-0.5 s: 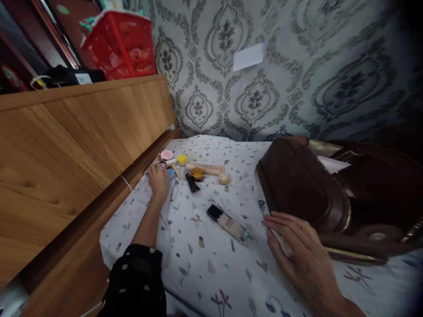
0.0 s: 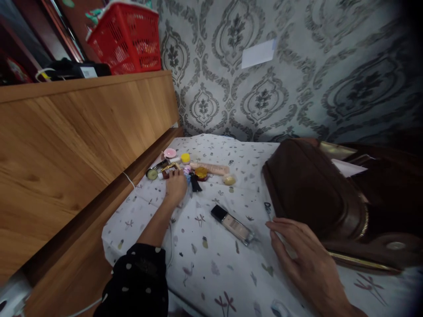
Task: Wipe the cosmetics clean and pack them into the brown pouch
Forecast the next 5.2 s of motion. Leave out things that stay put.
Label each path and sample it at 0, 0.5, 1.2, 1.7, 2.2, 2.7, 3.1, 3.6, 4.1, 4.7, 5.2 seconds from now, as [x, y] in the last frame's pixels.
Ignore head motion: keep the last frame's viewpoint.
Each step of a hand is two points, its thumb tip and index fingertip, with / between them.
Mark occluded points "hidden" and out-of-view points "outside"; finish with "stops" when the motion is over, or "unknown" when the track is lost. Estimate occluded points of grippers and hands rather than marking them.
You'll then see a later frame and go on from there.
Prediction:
blue cleaning cloth: [187, 180] [176, 170] [176, 174] [190, 167] [199, 169] [250, 217] [255, 223] [255, 224] [256, 228] [249, 212] [258, 221]
small jar with yellow lid: [186, 158] [186, 158] [186, 158] [186, 156] [195, 156] [246, 196] [252, 208] [255, 211] [258, 218] [260, 225] [264, 220]
left hand: [181, 176]/[182, 172] [166, 170]/[169, 165] [170, 164]/[170, 164] [191, 159]/[187, 155] [204, 158]/[197, 153] [263, 204]/[255, 193] [260, 208]/[252, 208] [256, 199]/[248, 204] [269, 232]/[263, 209] [255, 209]/[251, 200] [270, 229]/[268, 207]
right hand: [272, 234]/[263, 228] [272, 234]/[264, 229] [272, 232]/[264, 228] [277, 234]/[265, 230] [244, 248]/[237, 233] [252, 220]/[256, 198] [246, 228]/[248, 205] [274, 225]/[254, 209] [282, 214]/[264, 202] [281, 234]/[256, 211] [293, 218]/[267, 210]

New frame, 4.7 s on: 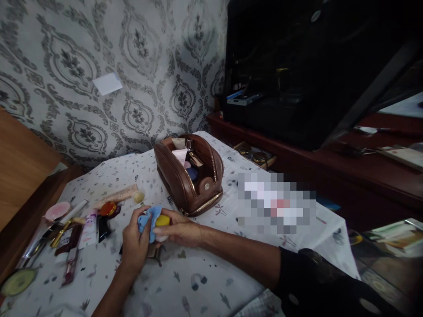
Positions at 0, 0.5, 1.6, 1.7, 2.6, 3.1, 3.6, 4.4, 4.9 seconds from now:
blue cleaning cloth: [149, 221] [156, 224] [145, 224] [146, 224] [144, 223] [143, 230] [142, 241] [156, 212] [173, 191]
small jar with yellow lid: [162, 224] [164, 217] [157, 217] [158, 216] [156, 216] [154, 220] [152, 222] [172, 200] [186, 176]
left hand: [150, 216]/[149, 209] [164, 223]/[159, 206] [159, 224]/[152, 208] [160, 224]/[152, 209] [156, 221]/[154, 211] [148, 215]/[153, 216] [141, 207]/[147, 226] [163, 181]/[148, 204] [176, 168]/[175, 177]
right hand: [156, 231]/[149, 218] [163, 209]/[159, 210] [159, 216]/[159, 212] [159, 217]/[159, 212] [158, 215]/[156, 214] [153, 224]/[153, 211] [155, 235]/[144, 219] [175, 214]/[166, 193] [187, 186]/[188, 165]

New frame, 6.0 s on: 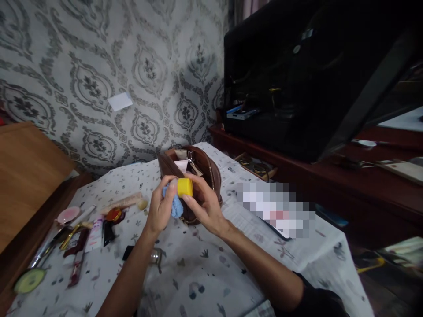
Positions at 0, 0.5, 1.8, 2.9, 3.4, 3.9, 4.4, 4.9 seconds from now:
blue cleaning cloth: [175, 205] [177, 204] [180, 201] [200, 208] [196, 223] stops
small jar with yellow lid: [182, 187] [186, 185] [189, 194] [197, 158] [198, 179] hidden hidden hidden
brown leather pouch: [190, 173] [190, 173] [190, 173] [186, 180] [185, 178] stops
left hand: [173, 181]/[181, 182] [181, 190]/[183, 179] [175, 183]/[181, 183] [190, 202]/[202, 192] [188, 212]/[210, 203] [190, 213]/[211, 204] stops
right hand: [184, 197]/[183, 176] [190, 189]/[189, 173] [182, 203]/[183, 184] [195, 161]/[197, 151] [200, 183]/[196, 178] [198, 188]/[202, 188] [197, 190]/[193, 184] [200, 190]/[199, 184]

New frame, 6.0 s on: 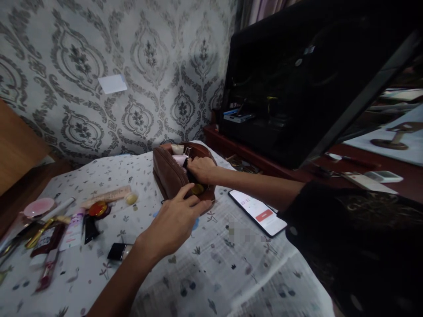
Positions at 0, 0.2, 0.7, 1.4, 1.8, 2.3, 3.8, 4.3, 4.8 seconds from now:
blue cleaning cloth: [196, 224] [195, 223] [195, 225] hidden hidden [172, 224] [119, 231] [113, 230] [116, 224]
foundation bottle with black cap: [124, 252] [124, 252] [124, 252] [124, 252] [124, 252] [124, 252] [136, 237] [128, 250] [129, 238]
left hand: [189, 210]/[212, 202] [187, 211]/[211, 202] [187, 213]/[211, 203] [182, 215]/[209, 207] [183, 214]/[209, 208] [166, 215]/[178, 211] [116, 219]/[124, 220] [105, 221]/[112, 227] [110, 222]/[116, 210]
right hand: [193, 171]/[190, 166] [192, 171]/[191, 167] [193, 169]/[190, 166] [204, 179]/[207, 183] [215, 186]/[213, 193] [180, 224]/[156, 220] [135, 248]/[134, 234] [132, 240]/[126, 249] [130, 237]/[127, 238]

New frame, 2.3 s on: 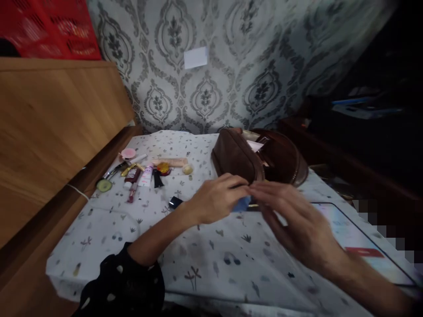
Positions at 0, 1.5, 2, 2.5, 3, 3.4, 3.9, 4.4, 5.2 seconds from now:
blue cleaning cloth: [241, 203] [184, 189] [183, 187] [184, 183] [190, 175] [203, 189] [191, 193] [204, 207] [202, 210]
foundation bottle with black cap: [178, 204] [193, 201] [192, 206] [194, 198] [200, 194] [206, 187] [205, 190] [209, 187] [212, 186]
left hand: [239, 193]/[250, 194] [185, 179]/[187, 183] [180, 177]/[181, 184] [182, 180]/[185, 173] [192, 188]/[193, 171] [200, 199]/[208, 190] [189, 187]/[195, 185] [205, 208]/[212, 210] [204, 204]/[210, 206]
right hand: [259, 206]/[244, 191] [194, 208]/[194, 197] [201, 200]/[189, 205] [198, 197]/[191, 197] [203, 192]/[200, 192] [211, 185]/[207, 185] [209, 186]/[202, 188] [214, 184]/[211, 185] [216, 182]/[212, 186]

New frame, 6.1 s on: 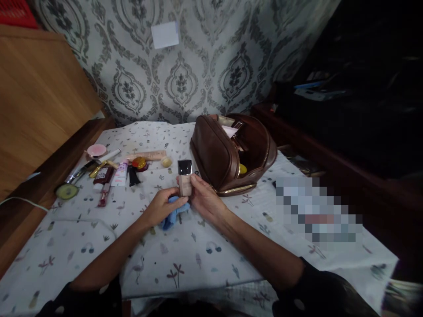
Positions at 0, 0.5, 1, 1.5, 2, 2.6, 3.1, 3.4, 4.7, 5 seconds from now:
blue cleaning cloth: [173, 214] [171, 214] [186, 192] hidden hidden hidden hidden hidden hidden hidden
foundation bottle with black cap: [185, 178] [182, 179] [203, 171] [252, 132] [275, 126] [242, 148] hidden hidden hidden hidden
left hand: [188, 197]/[189, 197] [183, 198]/[186, 197] [191, 186]/[186, 188] [229, 153]/[218, 157] [246, 177]/[238, 167] [232, 199]/[239, 180] [231, 201]/[240, 179] [231, 200]/[241, 179] [232, 203]/[242, 181] [235, 204]/[245, 182]
right hand: [192, 175]/[187, 177] [186, 183]/[186, 174] [194, 172]/[203, 158] [237, 125]/[250, 119] [267, 126]/[270, 117] [246, 155]/[239, 147] [253, 154]/[240, 149] [253, 154]/[247, 156] [255, 148]/[248, 149] [252, 151]/[247, 153]

